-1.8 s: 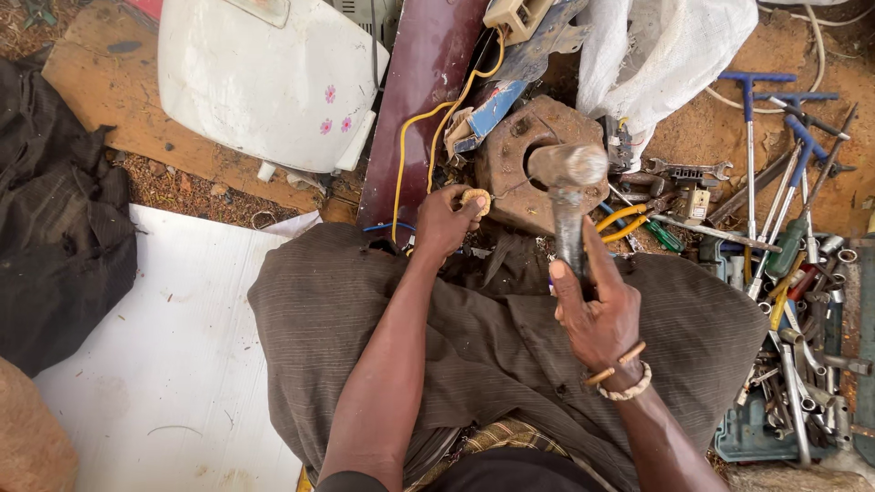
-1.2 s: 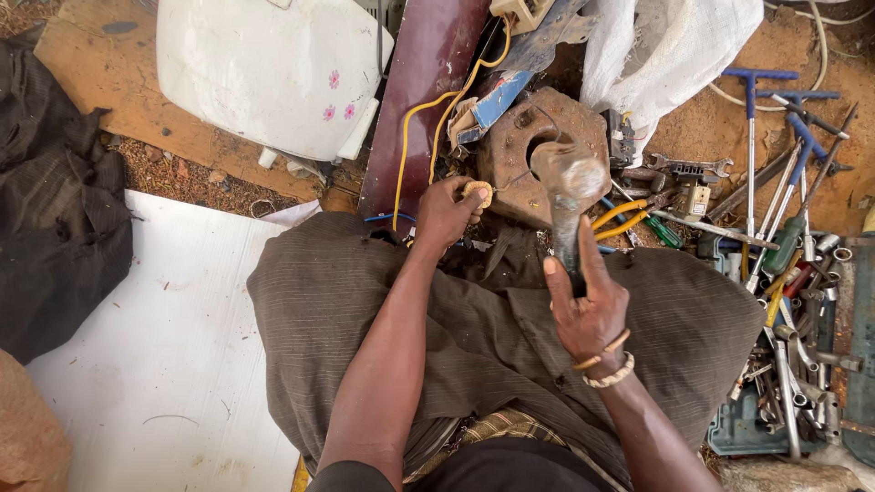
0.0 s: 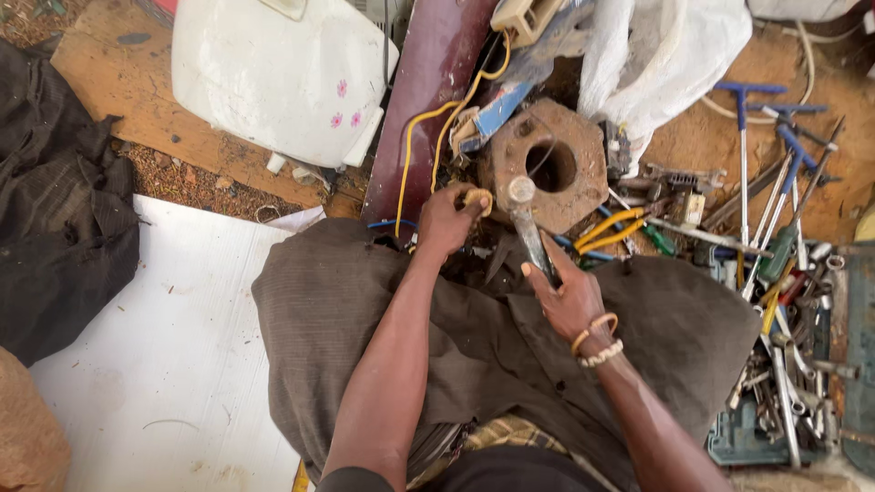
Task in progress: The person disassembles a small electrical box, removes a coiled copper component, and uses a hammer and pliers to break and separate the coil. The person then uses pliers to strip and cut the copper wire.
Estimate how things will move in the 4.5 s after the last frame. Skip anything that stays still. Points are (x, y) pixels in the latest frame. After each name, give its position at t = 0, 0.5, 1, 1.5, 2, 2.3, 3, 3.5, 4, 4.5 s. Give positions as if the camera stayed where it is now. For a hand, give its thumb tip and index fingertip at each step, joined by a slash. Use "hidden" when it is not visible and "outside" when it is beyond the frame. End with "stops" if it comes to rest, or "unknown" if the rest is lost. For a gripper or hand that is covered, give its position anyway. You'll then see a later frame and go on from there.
metal-handled hammer: (533, 242) (533, 248) (575, 236) (623, 236) (675, 224) (548, 243) (618, 226) (582, 235) (553, 247) (541, 256)
right hand: (523, 259)/(546, 221) (530, 255)/(556, 219) (554, 262)/(547, 262) (586, 264)/(575, 276) (621, 266)/(599, 276) (549, 256)/(543, 284) (604, 274)/(582, 293) (580, 268)/(565, 292) (556, 259)/(546, 288) (537, 265)/(534, 298)

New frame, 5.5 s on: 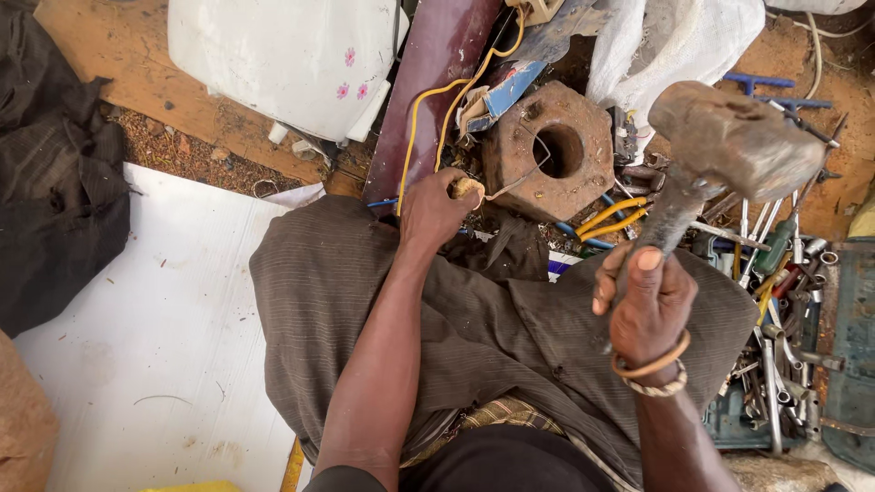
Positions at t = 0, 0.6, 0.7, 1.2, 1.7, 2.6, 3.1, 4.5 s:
metal-handled hammer: (670, 216) (685, 213) (613, 217) (675, 217) (662, 219) (537, 247) (643, 214) (544, 249)
right hand: (637, 257)/(601, 270) (650, 255)/(612, 266) (590, 249)/(569, 265) (639, 256)/(601, 267) (635, 266)/(604, 276) (543, 255)/(536, 283) (612, 249)/(583, 264) (544, 260)/(535, 294)

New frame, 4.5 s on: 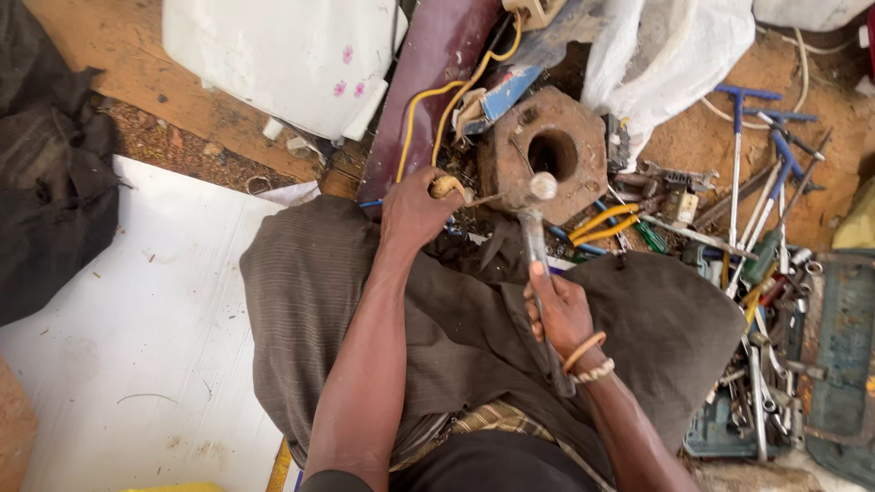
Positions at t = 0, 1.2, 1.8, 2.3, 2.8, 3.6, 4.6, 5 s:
metal-handled hammer: (537, 253) (538, 251) (538, 252) (551, 240) (666, 243) (548, 245) (654, 229) (639, 217)
right hand: (537, 263)/(528, 298) (540, 259)/(526, 292) (545, 261)/(527, 295) (553, 253)/(535, 275) (623, 272)/(589, 282) (550, 250)/(536, 282) (622, 253)/(588, 267) (641, 255)/(595, 270)

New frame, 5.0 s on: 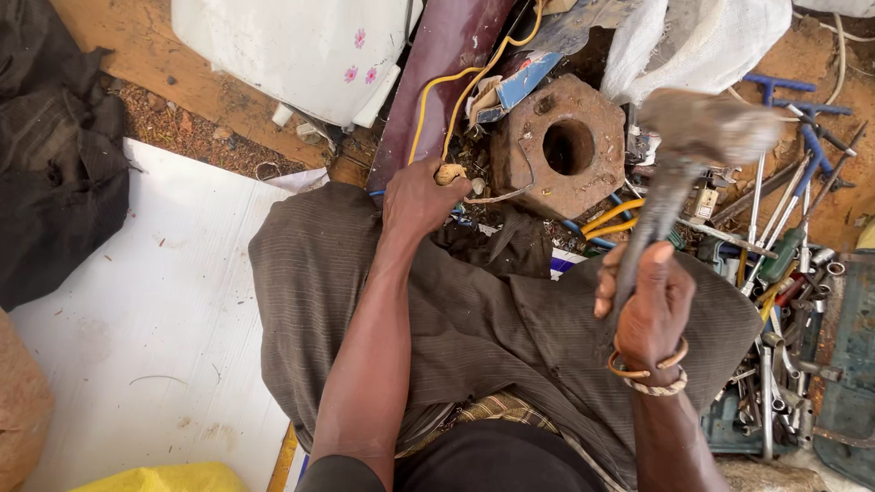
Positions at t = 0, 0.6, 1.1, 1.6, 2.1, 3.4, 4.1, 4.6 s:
metal-handled hammer: (658, 213) (666, 211) (599, 221) (568, 223) (558, 228) (568, 223) (676, 195) (605, 197)
right hand: (657, 253)/(609, 266) (668, 253)/(616, 270) (599, 245)/(573, 271) (572, 243)/(556, 272) (563, 239)/(546, 267) (580, 242)/(558, 275) (669, 235)/(625, 252) (609, 218)/(581, 248)

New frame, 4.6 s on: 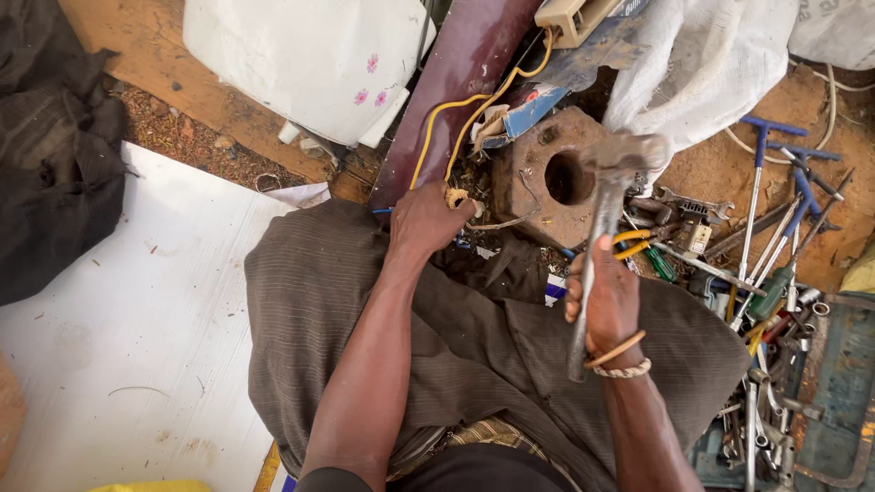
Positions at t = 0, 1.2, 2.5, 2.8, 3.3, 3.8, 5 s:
metal-handled hammer: (603, 230) (578, 280) (581, 298) (581, 298) (581, 285) (588, 284) (664, 272)
copper wire from a small yellowish coil: (483, 225) (498, 273) (575, 272) (562, 258) (507, 226) (511, 216) (519, 212)
left hand: (473, 203)/(446, 199) (489, 215)/(480, 223) (566, 279)/(546, 280) (546, 253)/(532, 256) (499, 200)/(488, 226) (502, 211)/(490, 211) (497, 212)/(501, 196)
right hand: (605, 249)/(576, 276) (586, 285)/(551, 298) (605, 249)/(602, 237) (610, 251)/(596, 238) (584, 275)/(551, 274) (583, 275)/(561, 289) (617, 299)/(617, 276)

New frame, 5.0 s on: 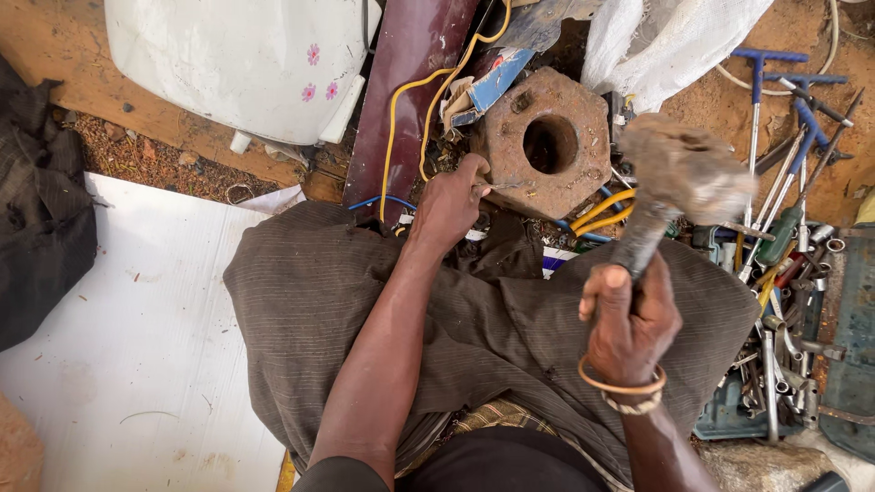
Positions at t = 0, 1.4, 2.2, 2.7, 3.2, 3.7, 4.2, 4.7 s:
metal-handled hammer: (643, 235) (564, 230) (597, 229) (572, 237) (561, 280) stops
copper wire from a small yellowish coil: (500, 186) (496, 182) (498, 181) (499, 181) (518, 187) (536, 213) stops
left hand: (478, 188)/(480, 171) (483, 186)/(480, 174) (480, 191)/(477, 180) (482, 188)/(477, 176) (500, 197)/(503, 182) (537, 224)/(537, 207) (534, 220)/(536, 205) (536, 228)/(538, 213)
right hand: (605, 267)/(604, 241) (568, 247)/(565, 227) (580, 252)/(581, 221) (563, 258)/(570, 230) (585, 237)/(579, 223) (542, 217)/(552, 202) (541, 218)/(550, 208) (543, 221)/(547, 209)

